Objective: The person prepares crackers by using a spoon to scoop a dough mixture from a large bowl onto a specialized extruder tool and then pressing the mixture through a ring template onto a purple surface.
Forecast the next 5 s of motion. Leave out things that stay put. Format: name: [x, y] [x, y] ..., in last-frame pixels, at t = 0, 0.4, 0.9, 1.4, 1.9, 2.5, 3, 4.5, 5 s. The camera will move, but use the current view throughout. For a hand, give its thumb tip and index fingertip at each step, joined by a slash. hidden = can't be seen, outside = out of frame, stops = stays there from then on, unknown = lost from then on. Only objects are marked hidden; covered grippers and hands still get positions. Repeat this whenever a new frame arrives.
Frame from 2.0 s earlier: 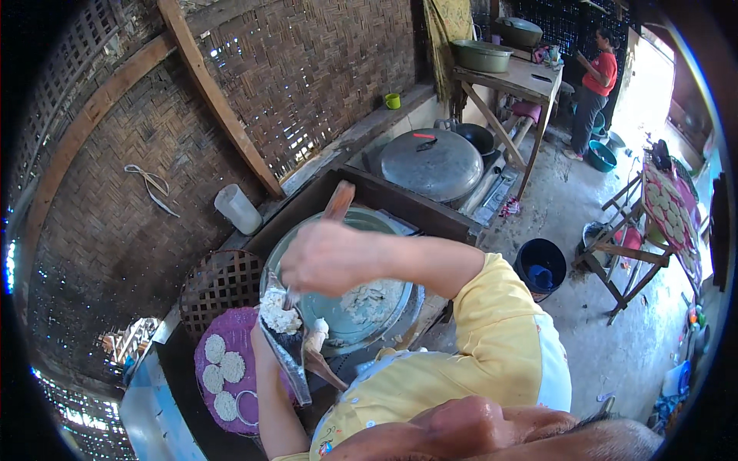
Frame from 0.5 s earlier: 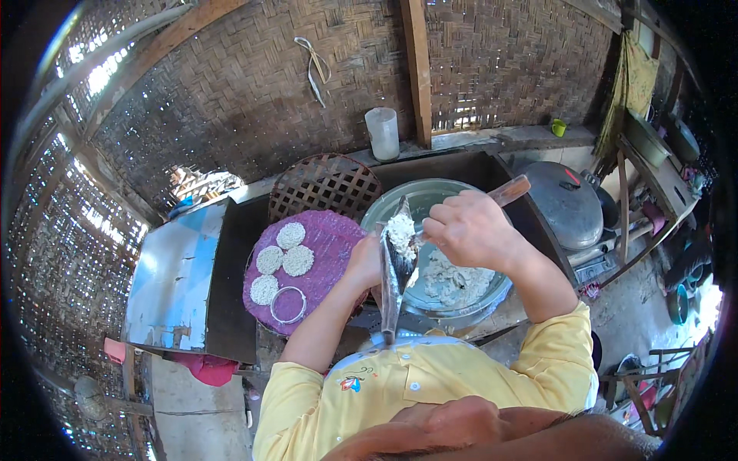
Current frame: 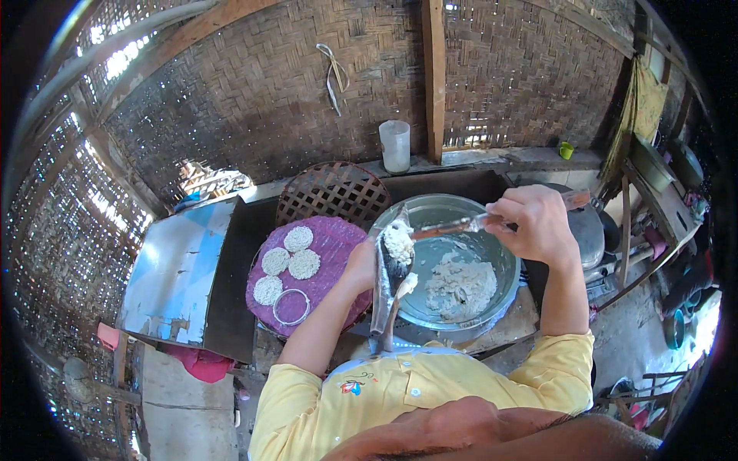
wooden spatula spoon: [490, 219] [476, 231] [483, 226] [479, 204] [461, 244] [464, 255] [498, 279] [466, 283] [490, 287]
dark wooden extruder barrel with handles: [390, 265] [396, 268] [390, 261] [383, 252] [405, 242] [412, 245] [352, 226] [379, 256] [296, 273]
wooden extruder plunger with handles: [397, 297] [401, 297] [399, 293] [394, 283] [419, 267] [423, 270] [403, 267] [414, 233] [387, 278]
left hand: [405, 257]/[398, 238] [406, 258]/[397, 242] [398, 254]/[391, 239] [395, 247]/[390, 231] [408, 234]/[400, 222] [417, 240]/[410, 221] [383, 239]/[381, 225] [351, 215]/[382, 213] [340, 278]/[324, 261]
right hand: [492, 223]/[499, 215] [455, 248]/[461, 244] [481, 232]/[489, 226] [499, 223]/[501, 211] [462, 249]/[470, 240] [462, 256]/[469, 251] [497, 278]/[501, 276] [471, 287]/[467, 279] [464, 287]/[466, 280]

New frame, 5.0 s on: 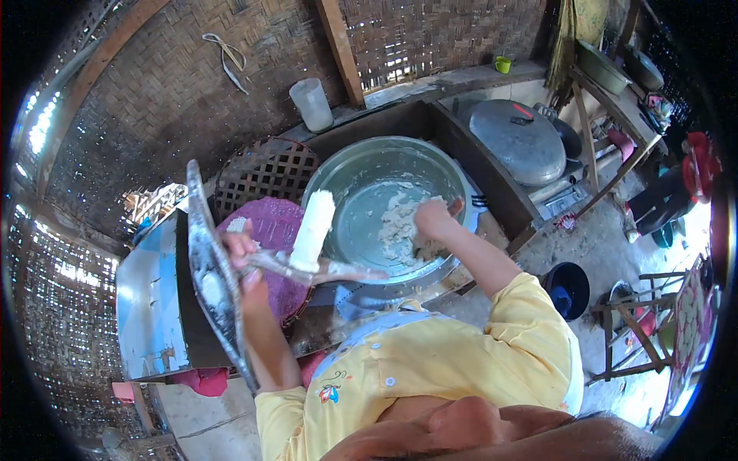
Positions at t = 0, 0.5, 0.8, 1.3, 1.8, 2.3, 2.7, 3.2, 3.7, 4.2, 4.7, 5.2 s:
dark wooden extruder barrel with handles: [214, 282] [213, 336] [249, 317] [236, 289] [203, 291] [225, 294] [240, 298] [232, 284] [236, 301] [233, 295] [225, 316] [198, 337]
wooden extruder plunger with handles: [306, 256] [301, 303] [279, 271] [224, 286] [253, 251] [221, 260] [239, 268] [230, 263] [236, 283] [234, 278] [201, 315] [185, 349]
white ring template: [247, 303] [247, 303] [247, 303] [247, 303] [247, 303] [247, 303] [247, 303] [247, 303] [247, 303] [247, 303] [247, 303] [263, 301]
left hand: [257, 272]/[237, 260] [247, 324]/[195, 288] [261, 310]/[241, 287] [253, 291]/[239, 275] [178, 317]/[163, 245] [174, 280]/[163, 227] [176, 265]/[185, 257] [167, 256]/[181, 254] [177, 267]/[193, 272] [175, 268]/[193, 260] [200, 302]/[205, 291] [200, 325]/[203, 323]
right hand: [415, 230]/[416, 222] [324, 258]/[290, 314] [284, 276]/[261, 238] [254, 320]/[213, 273] [272, 295]/[271, 282] [269, 245]/[284, 288] [272, 258]/[297, 277] [263, 268]/[279, 262] [262, 295]/[280, 283] [260, 291]/[279, 274] [260, 278]/[264, 271] [268, 281]/[275, 276]

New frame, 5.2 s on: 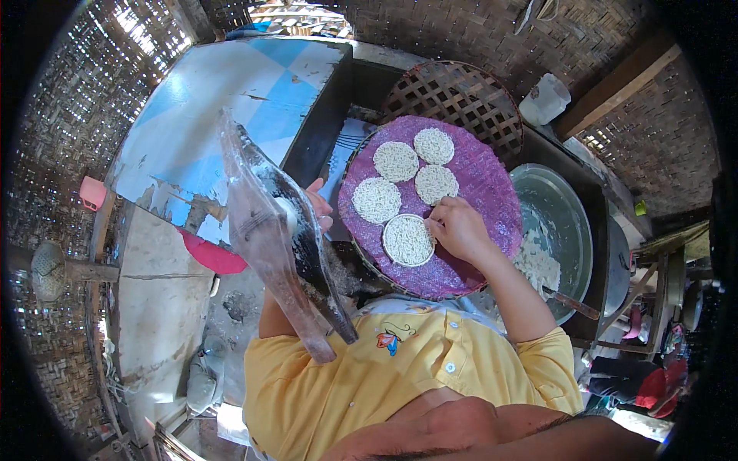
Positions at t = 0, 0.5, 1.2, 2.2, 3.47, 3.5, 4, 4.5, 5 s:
dark wooden extruder barrel with handles: [297, 228] [303, 224] [353, 178] [464, 224] [471, 193] [476, 192] [548, 241] [507, 242] [474, 259]
wooden extruder plunger with handles: [261, 230] [266, 223] [399, 197] [485, 214] [496, 195] [500, 200] [584, 295] [622, 322] [534, 253]
white ring template: [408, 240] [460, 226] [454, 230] stops
left hand: [317, 216]/[320, 214] [318, 214]/[328, 207] [393, 203]/[384, 176] [409, 105]/[440, 115] [493, 216]/[495, 167] [496, 219]/[497, 177] [526, 288]/[530, 274] [517, 244]/[518, 239] [503, 239]/[513, 208]
right hand: [429, 224]/[437, 224] [486, 219]/[491, 221] [475, 239]/[455, 229] [515, 233]/[499, 262] [514, 249]/[505, 237] [516, 251]/[510, 238] [544, 323]/[566, 310] [631, 323]/[645, 321] [538, 289]/[545, 280]

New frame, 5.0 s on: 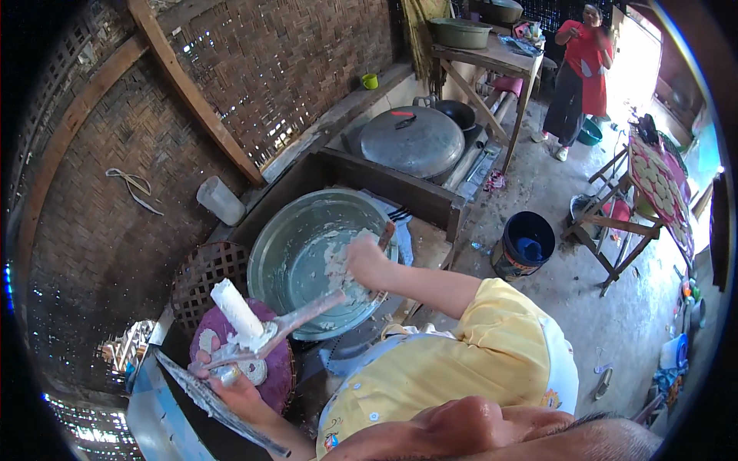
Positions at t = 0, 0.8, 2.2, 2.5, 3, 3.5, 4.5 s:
dark wooden extruder barrel with handles: [213, 406] [208, 410] [194, 453] [189, 436] [191, 431] [198, 428] [187, 402]
wooden extruder plunger with handles: [256, 334] [254, 352] [234, 404] [237, 402] [250, 392] [257, 383] [258, 358]
left hand: [211, 381]/[198, 365] [234, 384]/[210, 378] [204, 429]/[190, 422] [201, 419]/[187, 411] [217, 417]/[202, 410] [229, 415]/[213, 409] [229, 393]/[213, 388]
right hand: [354, 283]/[350, 271] [380, 236]/[381, 235] [339, 361]/[340, 358] [333, 357]/[331, 353] [330, 368]/[320, 362] [349, 294]/[340, 292] [381, 262]/[380, 258]

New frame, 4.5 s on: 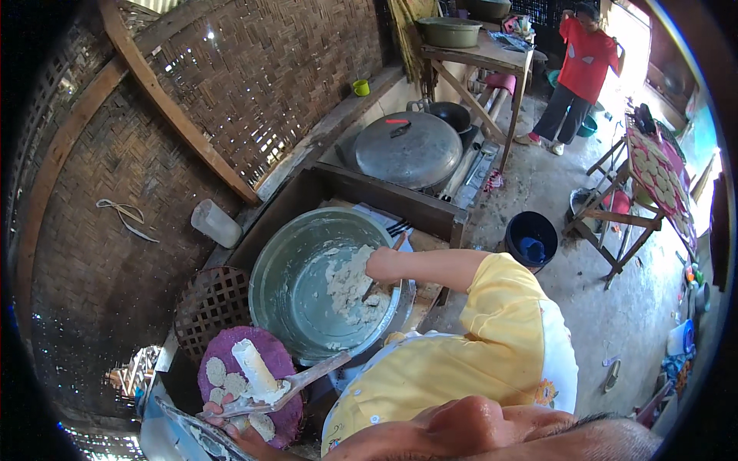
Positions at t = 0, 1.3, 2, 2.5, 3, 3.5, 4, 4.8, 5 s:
wooden spatula spoon: [384, 267] [380, 251] [388, 255] [389, 270] [386, 246] [385, 253] [394, 266] [341, 252] [303, 262]
dark wooden extruder barrel with handles: [202, 436] [237, 460] [240, 459] [238, 453] [220, 441] [233, 454] [234, 441] [273, 345] [288, 325]
wooden extruder plunger with handles: [268, 388] [282, 401] [275, 398] [279, 400] [282, 397] [279, 399] [278, 388] [304, 382] [313, 369]
left hand: [242, 425]/[225, 420] [258, 439]/[230, 436] [262, 436]/[236, 434] [243, 417]/[222, 418] [236, 415]/[216, 414] [260, 435]/[229, 432] [263, 423]/[229, 417] [282, 344]/[263, 332] [295, 326]/[281, 315]
right hand: [386, 277]/[384, 273] [384, 257]/[384, 256] [393, 264]/[391, 262] [391, 299]/[391, 293] [384, 285]/[384, 271] [395, 268]/[394, 265] [393, 287]/[394, 279] [368, 244]/[353, 240] [335, 245]/[314, 239]

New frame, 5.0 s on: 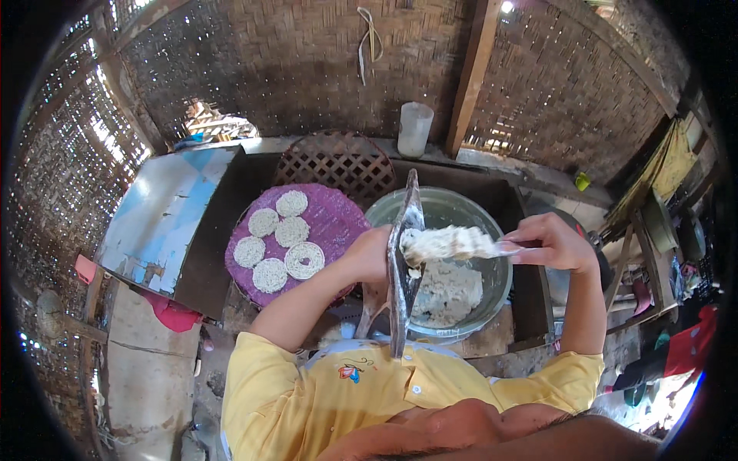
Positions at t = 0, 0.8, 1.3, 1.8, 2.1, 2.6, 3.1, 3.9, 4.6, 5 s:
wooden spatula spoon: [496, 248] [509, 218] [516, 216] [514, 225] [504, 223] [511, 219] [494, 199] [474, 250] [474, 269] [451, 265]
dark wooden extruder barrel with handles: [404, 256] [412, 239] [408, 235] [413, 241] [421, 245] [417, 238] [411, 227] [421, 228] [382, 206] [352, 209]
wooden extruder plunger with handles: [374, 300] [392, 285] [387, 284] [387, 289] [392, 290] [390, 288] [396, 278] [411, 286] [408, 270] [396, 278]
left hand: [409, 264]/[405, 243] [415, 242]/[406, 232] [420, 236]/[413, 223] [422, 246]/[416, 231] [428, 248]/[423, 232] [424, 243]/[418, 228] [418, 228]/[414, 214] [426, 239]/[432, 216] [406, 219]/[408, 207] [369, 218]/[381, 213]
right hand: [517, 264]/[508, 243] [509, 223]/[522, 219] [516, 226]/[527, 222] [504, 235]/[515, 228] [476, 242]/[484, 236] [495, 230]/[504, 226] [508, 227]/[517, 222] [473, 257]/[479, 257] [480, 278]/[483, 272] [440, 276]/[446, 270]

